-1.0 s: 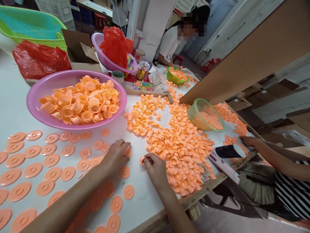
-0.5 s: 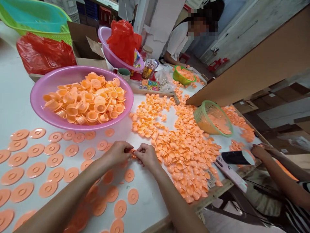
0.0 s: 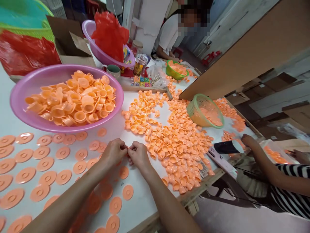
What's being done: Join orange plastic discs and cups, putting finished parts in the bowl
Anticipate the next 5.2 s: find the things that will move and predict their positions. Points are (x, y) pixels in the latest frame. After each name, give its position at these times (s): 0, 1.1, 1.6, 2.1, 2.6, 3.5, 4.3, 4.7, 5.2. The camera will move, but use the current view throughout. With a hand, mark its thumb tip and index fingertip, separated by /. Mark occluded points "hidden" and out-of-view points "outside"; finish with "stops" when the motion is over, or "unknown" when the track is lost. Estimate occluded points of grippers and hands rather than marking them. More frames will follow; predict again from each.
orange plastic disc: hidden hidden hidden hidden (121, 144) hidden (116, 164) (113, 164) hidden
orange plastic cup: hidden hidden (136, 130) (142, 140) (124, 143) hidden (117, 168) (113, 167) hidden
left hand: (124, 149)/(126, 152) (82, 111)/(83, 108) (106, 139)/(111, 136) (122, 147)/(126, 145) (119, 147)/(120, 147) (120, 139)/(123, 139) (118, 171)/(122, 157) (113, 167)/(118, 160) (86, 112)/(88, 113)
right hand: (128, 149)/(130, 151) (126, 138)/(124, 134) (137, 134)/(136, 136) (142, 136)/(143, 142) (127, 142)/(124, 145) (124, 144)/(120, 146) (125, 165)/(119, 157) (115, 163)/(113, 159) (128, 135)/(129, 132)

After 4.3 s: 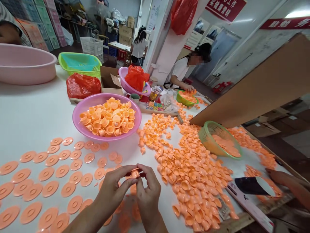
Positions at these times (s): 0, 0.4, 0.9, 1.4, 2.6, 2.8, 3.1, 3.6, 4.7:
orange plastic disc: hidden hidden (119, 157) (132, 159) (128, 150) hidden hidden hidden hidden
orange plastic cup: hidden hidden (144, 150) (150, 158) (130, 150) hidden hidden hidden hidden
orange plastic cup: hidden hidden hidden hidden hidden hidden hidden (152, 163) (137, 164)
left hand: (137, 178)/(140, 167) (133, 174)/(136, 169) (119, 127)/(119, 127) (128, 160)/(129, 162) (127, 151)/(126, 153) (127, 152)/(126, 155) (120, 128)/(122, 129) (132, 164)/(139, 164) (133, 160)/(134, 162)
right hand: (141, 175)/(138, 166) (134, 172)/(132, 167) (142, 151)/(143, 148) (148, 157)/(149, 156) (130, 151)/(129, 153) (131, 150)/(131, 152) (143, 143)/(142, 143) (153, 161)/(152, 166) (138, 162)/(138, 163)

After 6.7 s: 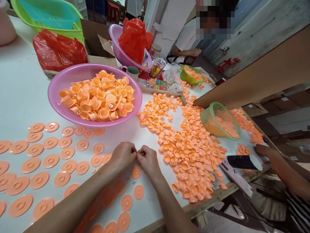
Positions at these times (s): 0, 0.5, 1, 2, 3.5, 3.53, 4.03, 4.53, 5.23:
orange plastic disc: (136, 153) (137, 144) hidden hidden hidden hidden hidden hidden hidden
orange plastic cup: (138, 153) (135, 144) hidden hidden hidden hidden hidden hidden hidden
orange plastic disc: hidden hidden (120, 158) (132, 152) hidden hidden hidden hidden hidden
orange plastic cup: hidden (156, 163) (150, 161) (137, 153) hidden hidden hidden hidden hidden
orange plastic disc: hidden hidden hidden hidden hidden hidden (136, 159) (137, 159) (106, 114)
orange plastic cup: hidden hidden hidden hidden (154, 156) (152, 159) (139, 161) (139, 160) hidden
left hand: (133, 152)/(135, 155) (129, 138)/(132, 141) (119, 155)/(125, 153) (129, 153)/(129, 156) (129, 167)/(138, 164) (129, 171)/(138, 169) (137, 162)/(137, 165) (136, 157)/(136, 161) (87, 81)/(91, 76)
right hand: (139, 153)/(139, 156) (155, 154)/(152, 150) (150, 158)/(150, 161) (137, 150)/(139, 152) (153, 156)/(156, 159) (153, 157)/(156, 158) (142, 158)/(144, 161) (141, 159)/(142, 162) (167, 158)/(165, 155)

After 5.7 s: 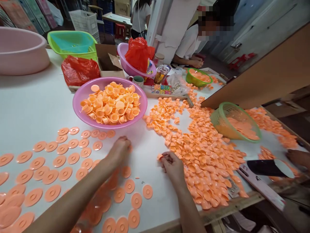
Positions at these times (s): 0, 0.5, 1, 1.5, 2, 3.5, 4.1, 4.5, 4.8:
orange plastic disc: (130, 148) (152, 159) (156, 159) (158, 157) (157, 159) hidden hidden hidden hidden
orange plastic cup: hidden hidden hidden hidden hidden (152, 158) (146, 156) (145, 159) (147, 162)
left hand: (128, 149)/(131, 152) (147, 159)/(150, 161) (152, 159)/(153, 162) (155, 158)/(156, 159) (154, 157)/(155, 160) (140, 159)/(143, 161) (142, 156)/(145, 154) (143, 154)/(143, 156) (147, 162)/(147, 157)
right hand: (162, 156)/(162, 156) (157, 156)/(158, 158) (160, 158)/(161, 160) (160, 158)/(161, 161) (159, 152)/(160, 158) (153, 157)/(155, 155) (148, 156)/(148, 159) (145, 154)/(146, 158) (151, 161)/(148, 160)

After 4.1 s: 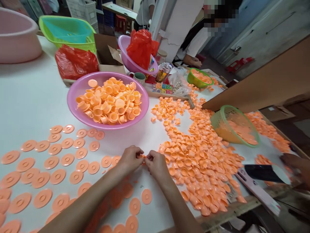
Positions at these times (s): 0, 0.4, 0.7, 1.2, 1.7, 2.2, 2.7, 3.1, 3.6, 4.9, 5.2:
orange plastic disc: (143, 157) (142, 160) (145, 162) (147, 169) (141, 170) hidden hidden hidden hidden hidden hidden
orange plastic cup: (145, 158) (143, 162) (146, 165) (147, 172) (141, 173) hidden hidden hidden hidden hidden hidden
orange plastic disc: hidden hidden hidden hidden hidden hidden (141, 160) (142, 164) (142, 169) hidden hidden
orange plastic cup: hidden hidden hidden hidden hidden hidden hidden (157, 163) (145, 171) hidden hidden
left hand: (141, 159)/(143, 156) (141, 157)/(141, 158) (146, 166)/(146, 160) (145, 172)/(149, 167) (140, 174)/(143, 172) (103, 131)/(105, 136) (134, 164)/(138, 165) (139, 165)/(141, 163) (138, 171)/(139, 172) (125, 100)/(125, 97) (131, 163)/(135, 162)
right hand: (147, 159)/(147, 162) (144, 157)/(145, 161) (150, 164)/(147, 163) (150, 174)/(147, 167) (143, 172)/(140, 167) (160, 150)/(162, 153) (162, 159)/(163, 160) (158, 161)/(159, 157) (148, 168)/(148, 171) (149, 153)/(146, 155) (148, 155)/(149, 158)

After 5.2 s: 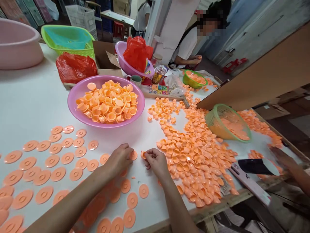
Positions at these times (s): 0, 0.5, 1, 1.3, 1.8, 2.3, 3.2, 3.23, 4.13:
orange plastic disc: (134, 155) (134, 157) (136, 157) (136, 157) (137, 157) (135, 167) (124, 160) (123, 158) hidden
orange plastic cup: (143, 155) (137, 157) (138, 158) (138, 158) (137, 158) (133, 168) (124, 159) (122, 155) (91, 89)
left hand: (128, 160)/(133, 159) (133, 160)/(136, 158) (135, 157)/(139, 155) (134, 155)/(137, 155) (136, 155)/(137, 157) (131, 171)/(136, 164) (121, 160)/(123, 154) (118, 158)/(122, 154) (127, 156)/(130, 160)
right hand: (145, 152)/(146, 155) (140, 155)/(140, 158) (140, 155)/(140, 158) (139, 154)/(139, 157) (141, 158)/(141, 154) (133, 176)/(135, 165) (139, 167)/(138, 161) (143, 165)/(142, 159) (158, 155)/(157, 157)

